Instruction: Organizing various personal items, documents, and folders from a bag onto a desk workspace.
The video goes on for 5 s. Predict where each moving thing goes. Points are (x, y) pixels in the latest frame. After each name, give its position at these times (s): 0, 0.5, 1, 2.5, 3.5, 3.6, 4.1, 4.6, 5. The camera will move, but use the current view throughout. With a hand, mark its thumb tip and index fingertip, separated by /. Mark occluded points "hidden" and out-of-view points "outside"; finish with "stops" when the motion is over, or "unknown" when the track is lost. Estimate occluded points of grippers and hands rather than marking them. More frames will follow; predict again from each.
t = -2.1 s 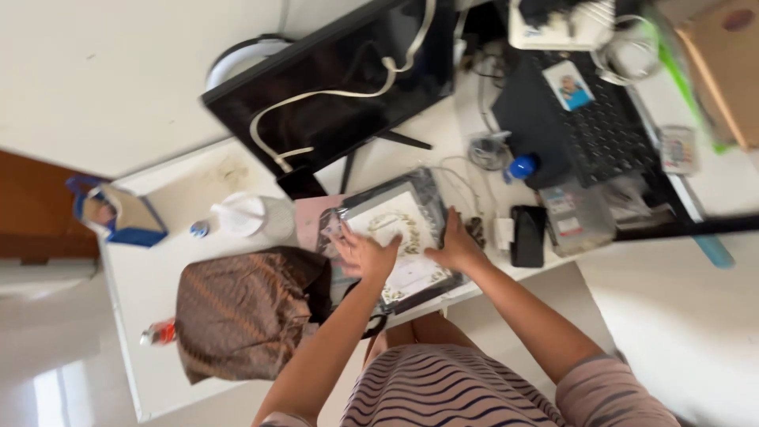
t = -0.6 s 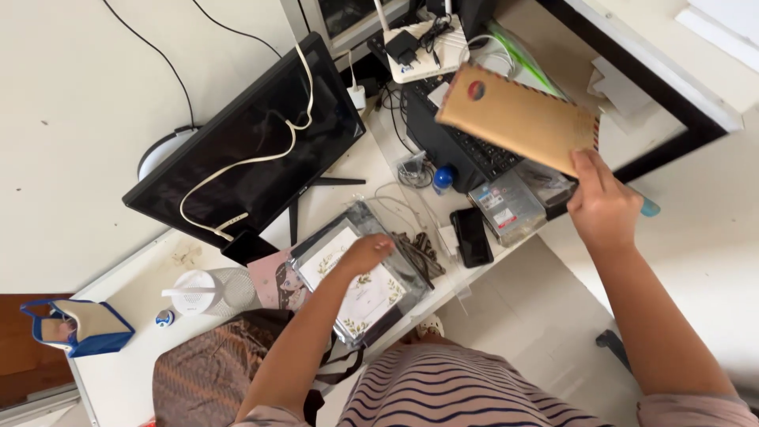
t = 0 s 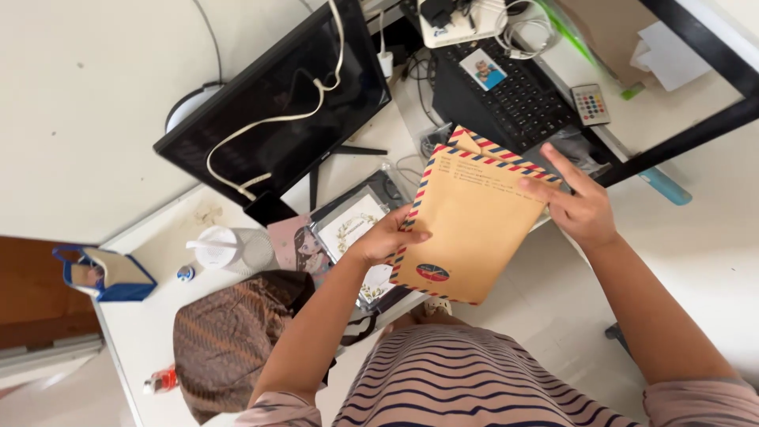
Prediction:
brown airmail envelope with striped border: (474, 221) (432, 213) (418, 215) (478, 180) (344, 220) (320, 239) (231, 353) outside (114, 419)
small red perfume bottle: (161, 381) (161, 381) (161, 381) (161, 381) (161, 381) (161, 381) (161, 381) (161, 381) (163, 364)
left hand: (425, 240)/(429, 208) (408, 244)/(401, 214) (399, 247)/(390, 217) (397, 207)/(397, 188) (354, 244)/(325, 223) (319, 264)/(292, 252) (249, 389)/(222, 379) outside (152, 417)/(152, 414)
right hand: (552, 184)/(523, 183) (460, 223)/(490, 175) (433, 226)/(461, 174) (566, 196)/(573, 192) (375, 260)/(369, 247) (360, 242)/(352, 213) (300, 315)/(280, 296) (191, 360)/(170, 344) (179, 378)/(175, 362)

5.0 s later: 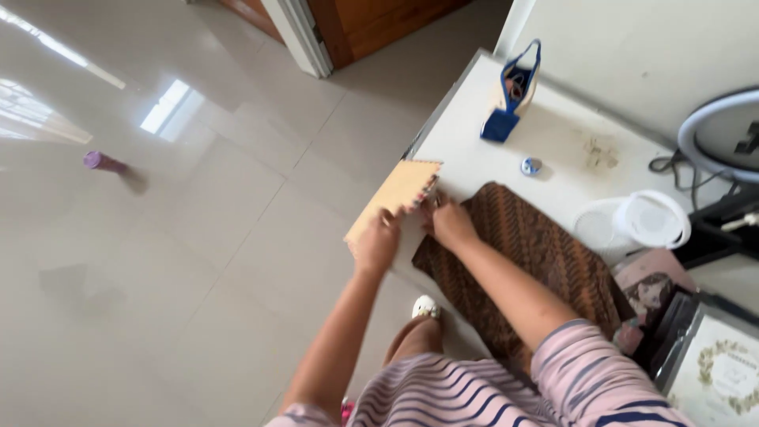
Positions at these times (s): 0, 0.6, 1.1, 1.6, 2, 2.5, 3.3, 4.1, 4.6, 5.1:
brown airmail envelope with striped border: (391, 202) (417, 198) (464, 216) stops
small red perfume bottle: (434, 202) (485, 184) (531, 200) stops
left hand: (396, 229)/(392, 222) (434, 236)/(441, 217) (620, 306)/(630, 298) outside outside outside outside outside outside outside
right hand: (426, 224)/(433, 207) (489, 197)/(486, 163) (653, 332)/(665, 321) outside outside outside outside outside outside outside

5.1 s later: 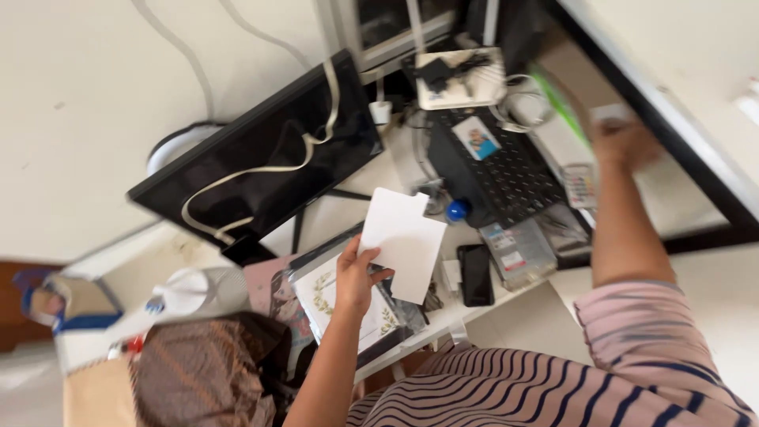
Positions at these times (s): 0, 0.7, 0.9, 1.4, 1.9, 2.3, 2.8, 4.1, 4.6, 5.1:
photo calendar cards with white backs: (402, 242) (409, 237) (392, 246) (330, 264) (275, 288) (246, 310) (225, 339) outside stops
small folded paper slip: (610, 115) (424, 234) (388, 273) (322, 312) (263, 345) (245, 352) (218, 367) outside stops
brown batik tote bag: (211, 374) (211, 374) (211, 374) (211, 374) (211, 374) (211, 374) (211, 374) (196, 380) (163, 397) outside
left hand: (373, 251)/(374, 232) (388, 242)/(379, 225) (400, 257)/(379, 236) (337, 272)/(319, 259) (284, 294)/(273, 280) (265, 311)/(246, 294) (264, 345)/(235, 332) (228, 381)/(213, 385) outside outside
right hand: (600, 130)/(609, 134) (443, 229)/(438, 229) (410, 249)/(406, 254) (356, 293)/(356, 296) (306, 344)/(302, 318) (280, 324)/(263, 302) (254, 338)/(251, 334) (274, 364)/(282, 341) (247, 396)/(252, 371) (245, 395)/(258, 369)

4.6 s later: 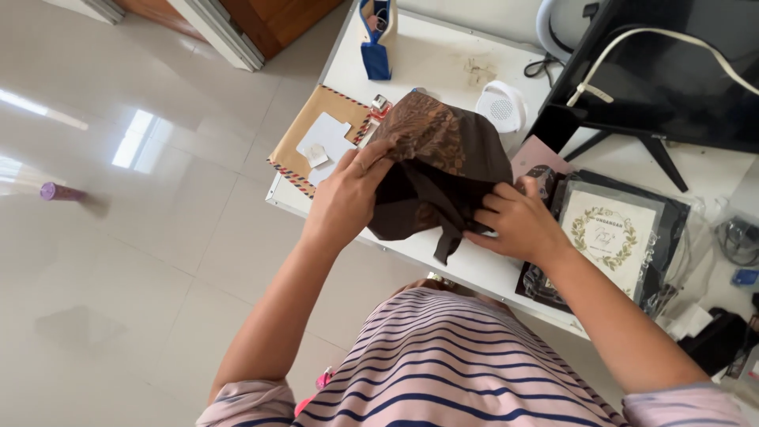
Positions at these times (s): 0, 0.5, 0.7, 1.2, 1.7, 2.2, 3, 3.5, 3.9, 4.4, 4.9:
brown batik tote bag: (436, 166) (420, 172) (418, 176) (239, 166) (194, 176) (221, 196) (313, 164) (386, 167) stops
white sheet of paper: hidden hidden hidden (406, 169) (397, 183) (379, 158) (438, 61) stops
left hand: (373, 179)/(388, 161) (330, 193)/(361, 147) (345, 204)/(348, 219) (126, 200)/(122, 170) (182, 225)/(142, 200) (188, 209)/(155, 195) (418, 205)/(412, 202) (676, 244)/(698, 245) outside outside outside
right hand: (464, 231)/(483, 218) (467, 229)/(497, 224) (469, 218)/(491, 217) (488, 154)/(481, 147) (425, 186)/(439, 159) (419, 148)/(420, 142) (427, 183)/(422, 176) (729, 290)/(718, 279) outside outside outside

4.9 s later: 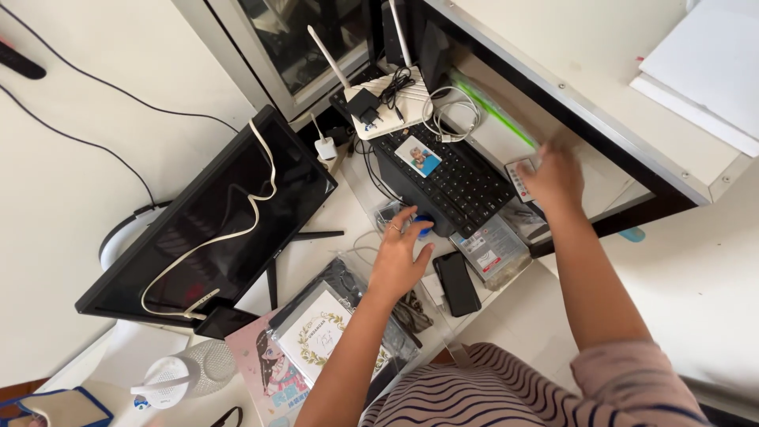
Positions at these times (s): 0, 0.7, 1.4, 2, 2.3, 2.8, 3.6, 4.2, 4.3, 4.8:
small remote with colored buttons: (522, 179) (445, 185) stops
plain brown cardboard sheet: (522, 109) (522, 109) (524, 127) (526, 141) (515, 148) (514, 163) (426, 278) (281, 363) (240, 397) outside
bright green folder: (496, 113) (496, 113) (507, 117) (461, 70) stops
translucent gray plastic sleeve: hidden hidden hidden (464, 148) (472, 185) stops
left hand: (431, 246)/(431, 227) (400, 265)/(400, 245) (416, 270)/(417, 250) (437, 273)/(441, 254) (449, 276)/(453, 257) (433, 280)/(437, 261) (401, 299)/(398, 286) (276, 383)/(274, 366) (236, 405)/(229, 386) outside
right hand: (518, 168)/(542, 159) (507, 143)/(516, 115) (566, 128)/(564, 135) (516, 193)/(520, 191) (502, 205)/(517, 190) (512, 219)/(523, 198) (491, 284)/(501, 257) (369, 323)/(363, 306) (337, 342)/(331, 329) outside

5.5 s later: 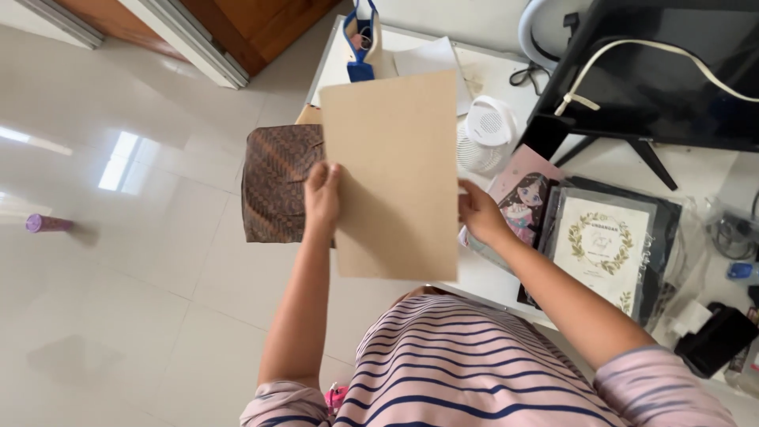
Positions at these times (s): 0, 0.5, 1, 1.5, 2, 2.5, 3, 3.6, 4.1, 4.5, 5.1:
plain brown cardboard sheet: (393, 176) (445, 147) (515, 123) (679, 239) outside stops
clear plastic sleeve of cream papers: outside outside outside outside outside outside outside outside outside (711, 216) (690, 203)
left hand: (337, 166)/(338, 166) (366, 146)/(366, 142) (398, 117)/(398, 125) (549, 189)/(545, 187) (677, 227)/(671, 178) (695, 254)/(709, 224) outside (710, 269)/(699, 246) (604, 226)/(608, 211) (567, 222)/(571, 209) (549, 216)/(551, 202)
right hand: (457, 202)/(456, 181) (522, 186)/(515, 177) (635, 253)/(656, 247) (667, 315)/(663, 300) outside outside outside outside (719, 299)/(752, 283) (686, 286)/(715, 264) (707, 270)/(735, 246)

